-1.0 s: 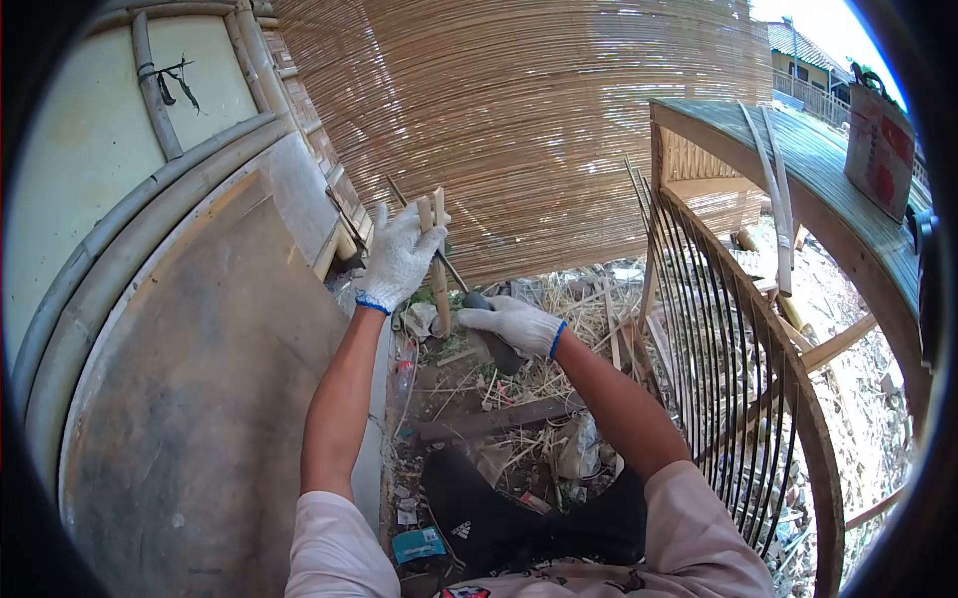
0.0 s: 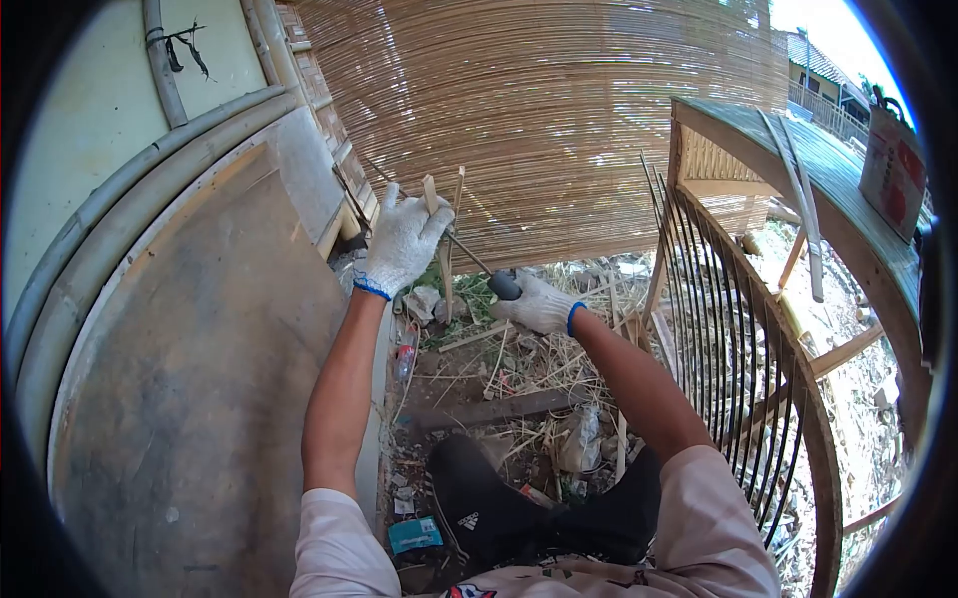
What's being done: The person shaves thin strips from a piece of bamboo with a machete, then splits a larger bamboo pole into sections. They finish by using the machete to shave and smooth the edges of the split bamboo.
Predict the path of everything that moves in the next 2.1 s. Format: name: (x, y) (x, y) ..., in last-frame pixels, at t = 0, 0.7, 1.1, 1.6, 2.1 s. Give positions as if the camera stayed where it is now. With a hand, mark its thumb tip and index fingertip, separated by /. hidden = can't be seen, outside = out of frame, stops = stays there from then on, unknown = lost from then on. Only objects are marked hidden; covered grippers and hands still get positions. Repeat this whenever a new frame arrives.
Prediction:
machete with dark handle: (467, 251) (445, 245) (447, 273) (465, 281) (498, 296)
partly split bamboo strip: (445, 254) (414, 254) (420, 250) (429, 265) (460, 264)
left hand: (444, 208)/(441, 214) (404, 194)/(408, 206) (401, 181)/(413, 197) (327, 37)/(357, 39) (393, 124)/(395, 136)
right hand: (491, 309)/(509, 313) (502, 270)/(512, 261) (461, 320)/(486, 332) (504, 341)/(518, 364) (526, 348)/(539, 371)

